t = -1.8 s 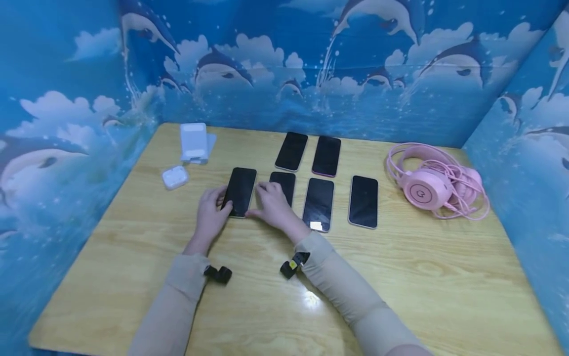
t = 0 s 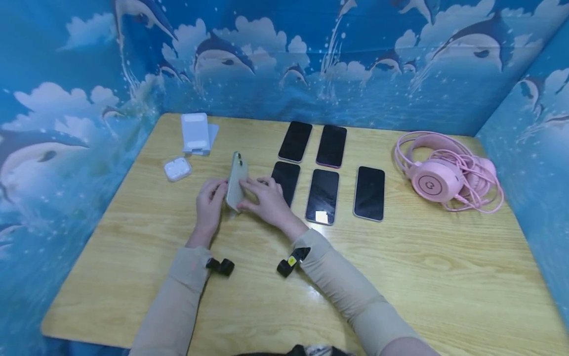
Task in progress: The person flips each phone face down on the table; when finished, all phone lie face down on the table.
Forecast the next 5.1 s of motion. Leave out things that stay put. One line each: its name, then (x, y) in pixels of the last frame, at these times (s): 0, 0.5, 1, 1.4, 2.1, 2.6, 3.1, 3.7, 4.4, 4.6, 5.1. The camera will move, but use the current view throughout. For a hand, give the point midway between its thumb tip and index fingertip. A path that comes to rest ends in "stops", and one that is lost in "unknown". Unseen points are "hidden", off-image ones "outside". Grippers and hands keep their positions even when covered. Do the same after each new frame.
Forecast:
left hand: (226, 181) (219, 182) (223, 186) (229, 187) (268, 201) (271, 206) (272, 208) (272, 204) stops
right hand: (238, 192) (240, 195) (244, 193) (254, 190) (295, 177) (292, 180) (284, 172) (274, 174) (273, 186) (273, 183) (294, 176)

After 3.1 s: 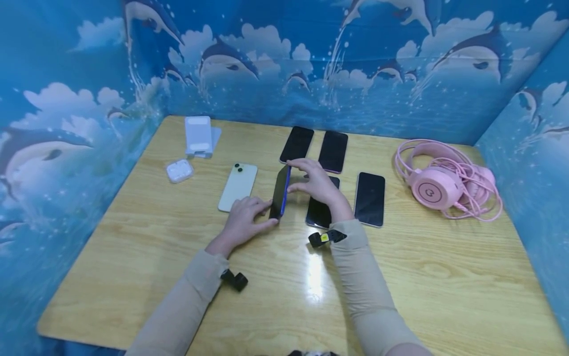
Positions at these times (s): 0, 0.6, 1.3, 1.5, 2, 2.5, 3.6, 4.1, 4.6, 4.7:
white phone: (322, 204) (322, 204) (322, 204) (322, 204) (322, 204) (322, 204) (323, 205) (319, 199) (315, 194) (312, 194)
left hand: (274, 211) (274, 207) (271, 207) (269, 204) (272, 205) (310, 209) (310, 217) stops
right hand: (286, 175) (276, 177) (275, 189) (274, 186) (296, 180) (337, 181) (338, 188) (331, 177) (316, 184) (315, 185)

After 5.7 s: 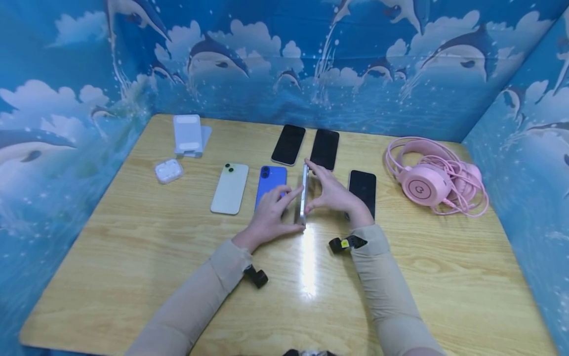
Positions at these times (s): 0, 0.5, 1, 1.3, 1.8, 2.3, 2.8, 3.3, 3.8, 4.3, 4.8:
right hand: (304, 184) (304, 185) (304, 185) (305, 186) (307, 184) (320, 181) (370, 178) (374, 181) (368, 193) (368, 181) (358, 180)

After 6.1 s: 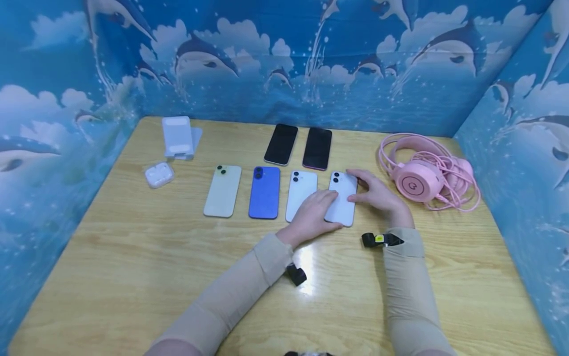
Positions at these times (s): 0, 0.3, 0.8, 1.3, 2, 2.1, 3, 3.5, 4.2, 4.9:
white phone: (281, 144) (281, 144) (281, 144) (281, 144) (280, 146) (280, 146) (281, 146) (279, 146) (273, 138) (266, 136)
left hand: (339, 208) (340, 209) (328, 189) (269, 148) (268, 153) (268, 153) (267, 154) (266, 154) (266, 145) (258, 143)
right hand: (346, 184) (347, 184) (346, 184) (326, 166) (291, 153) (291, 154) (287, 163) (287, 158) (273, 146) (267, 155)

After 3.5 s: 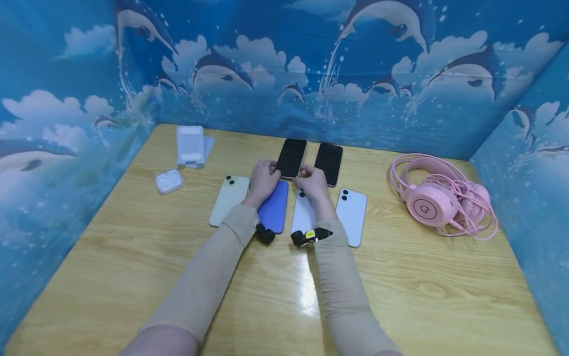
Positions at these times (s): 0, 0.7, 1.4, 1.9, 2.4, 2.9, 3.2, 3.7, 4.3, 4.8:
white phone: (290, 158) (284, 150) (277, 148) (274, 151) (278, 152) stops
left hand: (276, 166) (277, 157) (269, 154) (268, 163) (269, 169) (268, 163) (266, 163) (299, 161) (311, 171) (312, 172)
right hand: (297, 171) (284, 158) (277, 167) (284, 170) (288, 171) (288, 173) (288, 173) (324, 165) (334, 172) (334, 171)

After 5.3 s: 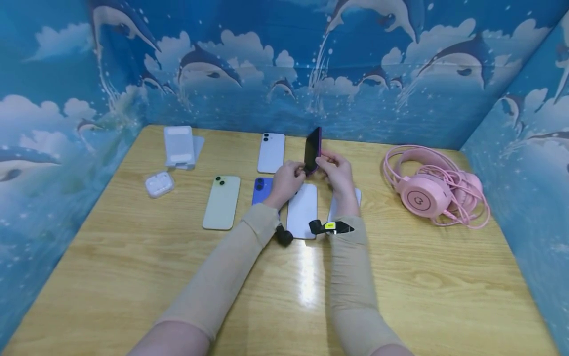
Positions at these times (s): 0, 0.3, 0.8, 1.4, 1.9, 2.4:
pink phone: (313, 151) (308, 151) (299, 150) (306, 151) (307, 156) (307, 156)
left hand: (303, 168) (302, 159) (295, 157) (300, 170) stops
right hand: (318, 155) (311, 154) (306, 164) (314, 168) (315, 172) (316, 173)

